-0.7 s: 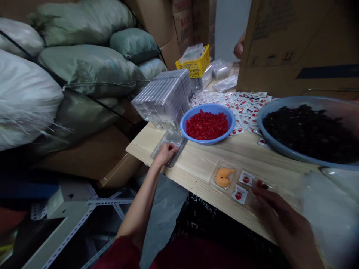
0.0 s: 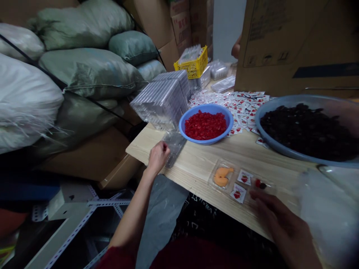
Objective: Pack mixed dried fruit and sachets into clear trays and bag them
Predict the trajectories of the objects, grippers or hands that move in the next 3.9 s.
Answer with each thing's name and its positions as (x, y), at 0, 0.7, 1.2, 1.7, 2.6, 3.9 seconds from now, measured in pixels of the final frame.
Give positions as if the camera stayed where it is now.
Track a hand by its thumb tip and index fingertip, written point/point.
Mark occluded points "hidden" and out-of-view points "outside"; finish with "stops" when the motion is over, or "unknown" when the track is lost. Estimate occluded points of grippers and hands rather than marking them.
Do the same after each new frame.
filled clear tray with fruit and sachets: (241, 185) (241, 185) (240, 181) (235, 169) (240, 219) (234, 204)
clear plastic lid: (171, 147) (233, 187) (240, 180) (235, 168) (240, 218) (235, 204)
left hand: (168, 149)/(169, 150) (204, 178)/(210, 172) (217, 168)/(217, 161) (211, 164)/(214, 155) (219, 202)/(228, 187) (225, 201)/(222, 191)
right hand: (258, 205)/(252, 195) (268, 201)/(273, 184) (268, 185)/(270, 172) (254, 166)/(251, 158) (266, 249)/(256, 241) (284, 223)/(280, 211)

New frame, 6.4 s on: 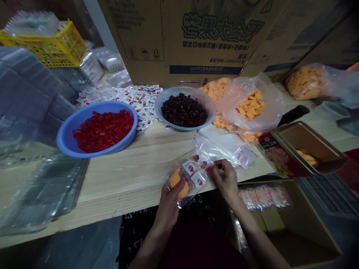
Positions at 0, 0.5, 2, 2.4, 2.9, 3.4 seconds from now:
filled clear tray with fruit and sachets: (191, 175) (192, 172) (216, 159) (223, 158) (229, 157) (270, 140)
clear plastic lid: (191, 175) (192, 172) (216, 159) (223, 158) (229, 157) (270, 140)
clear plastic bag: (216, 155) (216, 157) (223, 157) (225, 157) (230, 159) (269, 140)
left hand: (186, 178)/(183, 169) (188, 179)/(185, 169) (211, 173)/(211, 166) (208, 174)/(208, 179) (212, 177)/(214, 181) (197, 169)/(196, 171)
right hand: (216, 166)/(214, 167) (209, 175)/(208, 175) (206, 163)/(202, 166) (207, 171)/(204, 179) (223, 177)/(217, 160) (301, 135)/(294, 127)

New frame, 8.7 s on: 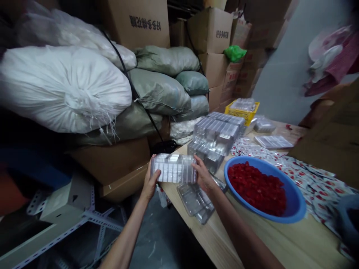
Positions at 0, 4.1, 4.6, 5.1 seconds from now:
small stack of clear trays: (174, 169) (182, 166) stops
clear compartment tray: hidden hidden (185, 167) (221, 195)
left hand: (160, 168)/(155, 156) (190, 173)/(186, 175) (189, 172)/(189, 174) (224, 191)/(216, 193)

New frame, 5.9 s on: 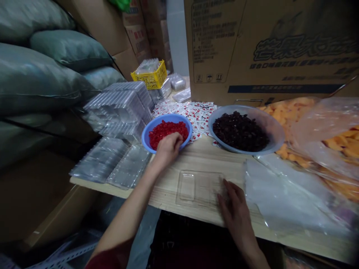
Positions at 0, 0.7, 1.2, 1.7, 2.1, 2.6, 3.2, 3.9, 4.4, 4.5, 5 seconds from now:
clear compartment tray: (201, 189) (201, 189) (201, 189) (201, 189) (201, 189) (201, 189) (201, 189) (201, 189) (207, 187) (204, 185) (204, 181)
red dried fruit piece: hidden (170, 130) (219, 182) (219, 177) stops
dark dried fruit piece: hidden hidden (249, 136) (223, 180) (223, 176) stops
red dried fruit piece: hidden hidden hidden hidden hidden (211, 169) (216, 183) stops
red dried fruit clump: hidden hidden hidden hidden hidden hidden hidden (174, 133) (223, 197) (224, 198) hidden
left hand: (182, 145)/(184, 145) (175, 132)/(174, 132) (220, 181)/(222, 183) (178, 140)/(177, 136) (174, 142)/(172, 142) (208, 167)/(210, 166) (188, 147)/(188, 144) (177, 134)/(176, 135) (222, 198)/(226, 199) (220, 196)/(224, 199) (217, 196)/(223, 195)
right hand: (222, 197)/(224, 180) (250, 143)/(243, 141) (251, 139)/(247, 137) (223, 179)/(218, 181) (254, 143)/(248, 141) (250, 142)/(243, 139) (225, 185)/(222, 189) (238, 196)/(231, 191) (230, 200)/(228, 200) (230, 199)/(228, 201) (225, 195)/(218, 196)

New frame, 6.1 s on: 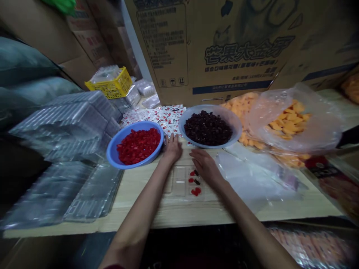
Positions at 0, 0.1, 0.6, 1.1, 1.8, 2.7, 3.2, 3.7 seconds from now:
white and red sachet: hidden hidden hidden (180, 169) (184, 183) (184, 174) stops
left hand: (180, 144)/(179, 136) (181, 146)/(181, 138) (177, 153)/(182, 148) (180, 168)/(184, 168) (186, 186)/(188, 179) (169, 191)/(173, 180) (181, 183)/(184, 174) (167, 183)/(170, 176)
right hand: (194, 159)/(188, 155) (190, 153)/(184, 146) (197, 159)/(190, 155) (207, 161)/(203, 161) (189, 184)/(189, 180) (259, 181)/(252, 171) (280, 124)/(276, 125) (285, 115)/(282, 121)

